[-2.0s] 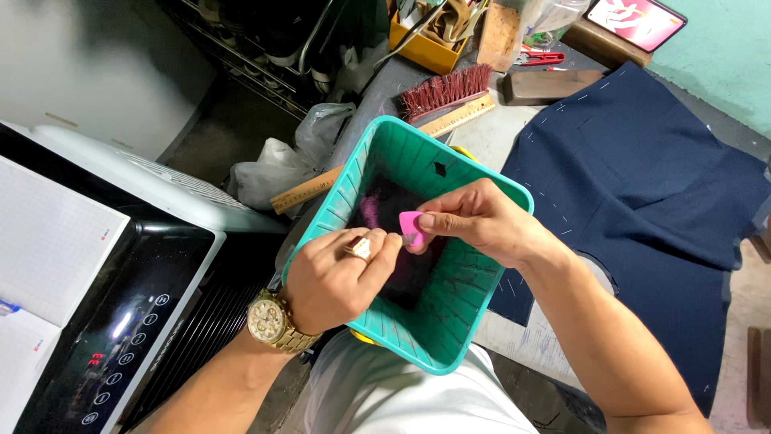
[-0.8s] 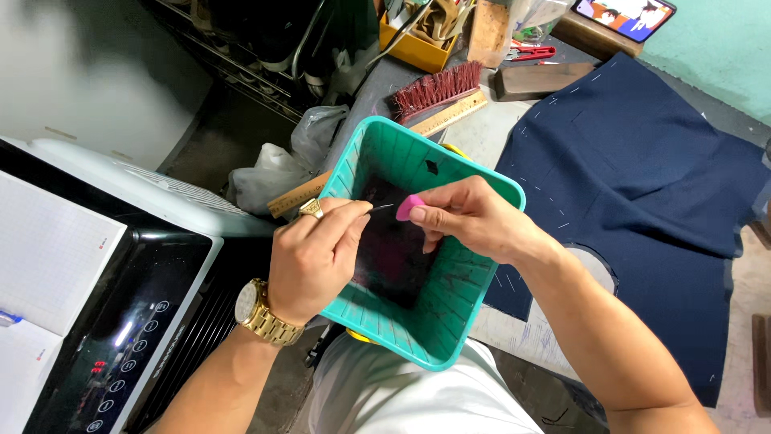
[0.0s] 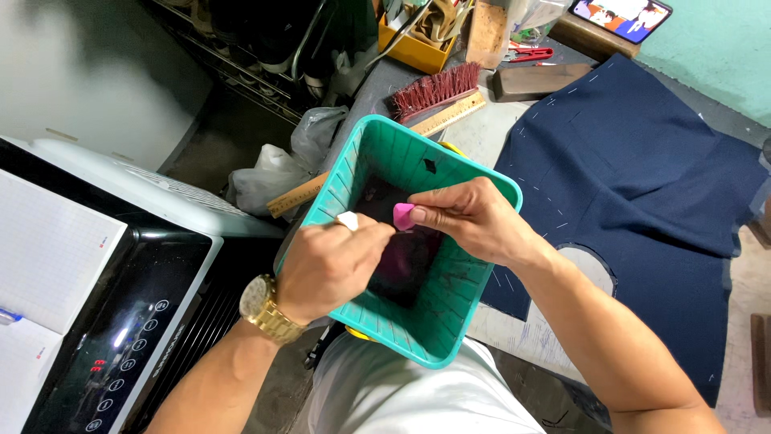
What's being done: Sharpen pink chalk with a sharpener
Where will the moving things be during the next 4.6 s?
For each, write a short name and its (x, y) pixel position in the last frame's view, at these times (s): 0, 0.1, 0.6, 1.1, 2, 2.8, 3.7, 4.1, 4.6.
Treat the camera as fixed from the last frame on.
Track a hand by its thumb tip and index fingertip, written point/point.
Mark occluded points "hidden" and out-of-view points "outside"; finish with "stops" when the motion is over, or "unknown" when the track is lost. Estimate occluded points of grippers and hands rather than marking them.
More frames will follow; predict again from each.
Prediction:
small metal sharpening blade: (399, 231) (388, 220) (388, 220) (396, 226) (395, 235) (390, 220) (389, 220) (392, 225) (392, 228)

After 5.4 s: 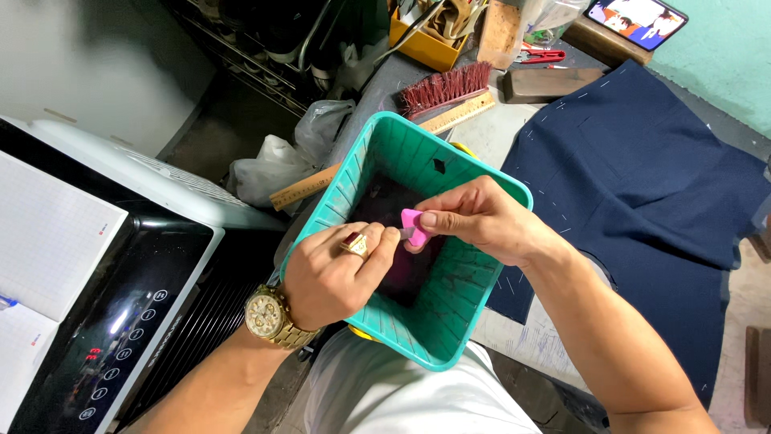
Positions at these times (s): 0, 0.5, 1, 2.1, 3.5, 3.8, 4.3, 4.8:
small metal sharpening blade: (406, 233) (401, 226) (388, 207) (405, 226) (396, 215) (401, 228) (395, 217) (394, 216)
left hand: (393, 242)/(393, 233) (387, 237)/(389, 226) (372, 215)/(375, 209) (390, 232)/(390, 226) (383, 216)/(391, 218) (390, 229)/(399, 225) (382, 219)/(393, 218) (381, 217)/(390, 219)
right hand: (415, 223)/(400, 225) (412, 227)/(397, 228) (425, 221)/(403, 205) (423, 216)/(405, 216) (414, 217)/(401, 208) stops

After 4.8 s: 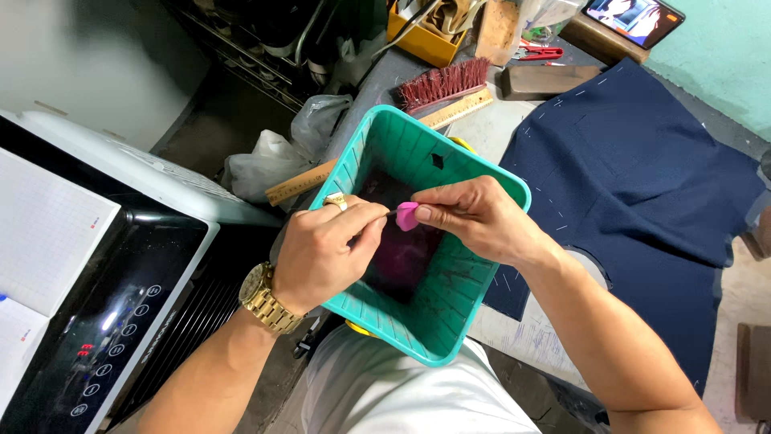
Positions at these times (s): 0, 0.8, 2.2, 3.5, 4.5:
small metal sharpening blade: (394, 212) (402, 230) (401, 223) (393, 209) (408, 228)
left hand: (380, 213)/(390, 215) (384, 229)/(392, 234) (385, 224)/(392, 225) (381, 213)/(391, 207) (385, 228)/(391, 231)

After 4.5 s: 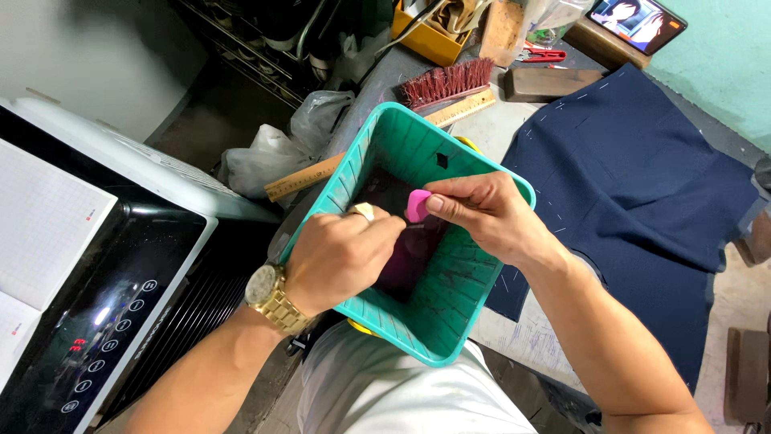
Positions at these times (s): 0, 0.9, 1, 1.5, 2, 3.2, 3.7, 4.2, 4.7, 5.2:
small metal sharpening blade: (413, 227) (399, 204) (401, 206) (402, 214) (407, 217) (402, 212) (401, 214) (402, 213) (402, 215) (411, 224)
left hand: (390, 226)/(396, 230) (382, 208)/(390, 209) (383, 209)/(393, 213) (389, 213)/(397, 215) (392, 218)/(401, 216) (390, 213)/(401, 209) (391, 216)/(403, 211) (390, 214)/(401, 211) (392, 217)/(401, 211) (394, 232)/(394, 227)
right hand: (424, 203)/(411, 196) (416, 214)/(410, 214) (416, 214)/(410, 207) (421, 207)/(407, 202) (423, 206)/(409, 199) (422, 209)/(407, 201) (421, 208)/(408, 201) (423, 206)/(409, 200) (424, 202)/(410, 197) (426, 204)/(411, 210)

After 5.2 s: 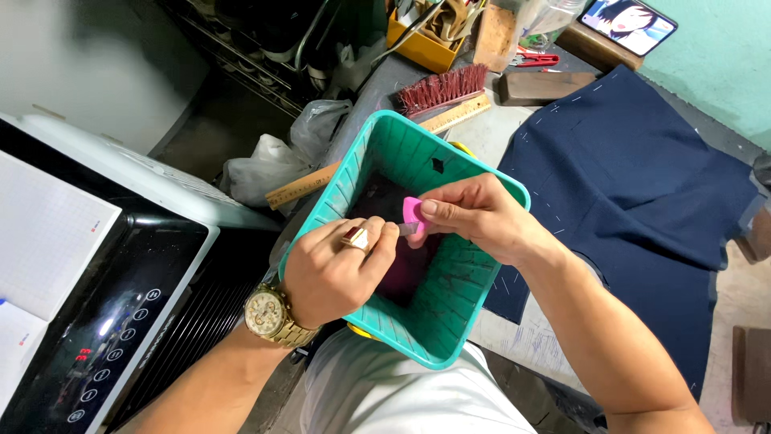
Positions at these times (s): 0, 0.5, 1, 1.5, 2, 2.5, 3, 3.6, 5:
pink tailor's chalk: (413, 216) (411, 227) (411, 229) (410, 228) (422, 202) (410, 219) (413, 216) (413, 214) (417, 209)
small metal sharpening blade: (407, 228) (406, 227) (394, 215) (390, 208) (391, 204) (395, 214) (400, 219) (403, 224) (407, 228)
left hand: (390, 235)/(391, 230) (382, 235)/(389, 227) (378, 223)/(382, 217) (369, 215)/(377, 211) (377, 208)/(385, 205) (382, 213)/(390, 219) (385, 220)/(395, 221) (392, 221)/(404, 224) (390, 229)/(394, 235)
right hand: (422, 208)/(407, 214) (415, 222)/(399, 224) (415, 222)/(400, 221) (415, 223)/(400, 222) (414, 218)/(413, 220) (410, 219)/(398, 211) (413, 214)/(400, 207) (417, 212)/(405, 206) (421, 208)/(410, 202)

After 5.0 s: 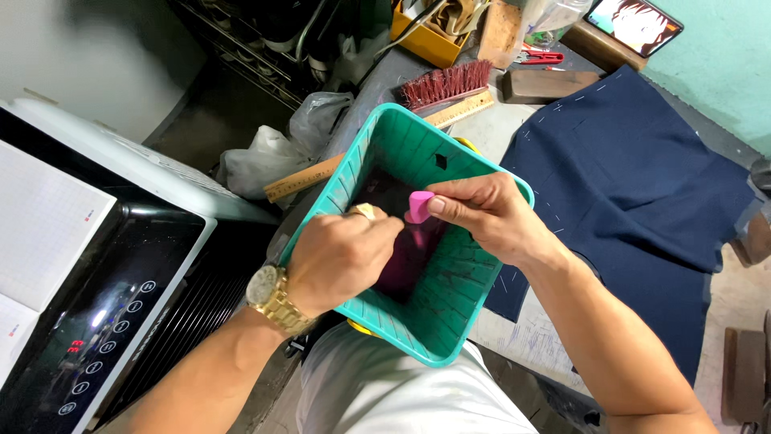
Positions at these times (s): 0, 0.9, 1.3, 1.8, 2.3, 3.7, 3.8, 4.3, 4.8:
pink tailor's chalk: (419, 206) (417, 208) (416, 206) (408, 225) (408, 228) (470, 211) (453, 230) (457, 198) outside
small metal sharpening blade: (408, 225) hidden hidden (401, 232) (387, 216) (348, 200) (340, 208) (309, 318) outside
teal plastic bin: (407, 235) (407, 235) (407, 235) (407, 235) (407, 235) (404, 235) (406, 232) (395, 255) outside
left hand: (391, 226)/(395, 233) (389, 232)/(400, 233) (389, 236)/(398, 241) (386, 237)/(384, 232) (378, 220)/(373, 219) (330, 202)/(329, 203) (323, 205)/(319, 207) (313, 333)/(312, 339) outside
right hand: (423, 206)/(411, 199) (420, 206)/(408, 201) (420, 203)/(407, 198) (405, 212)/(396, 218) (405, 225)/(393, 229) (467, 212)/(468, 208) (452, 234)/(457, 230) (457, 207)/(450, 199) outside

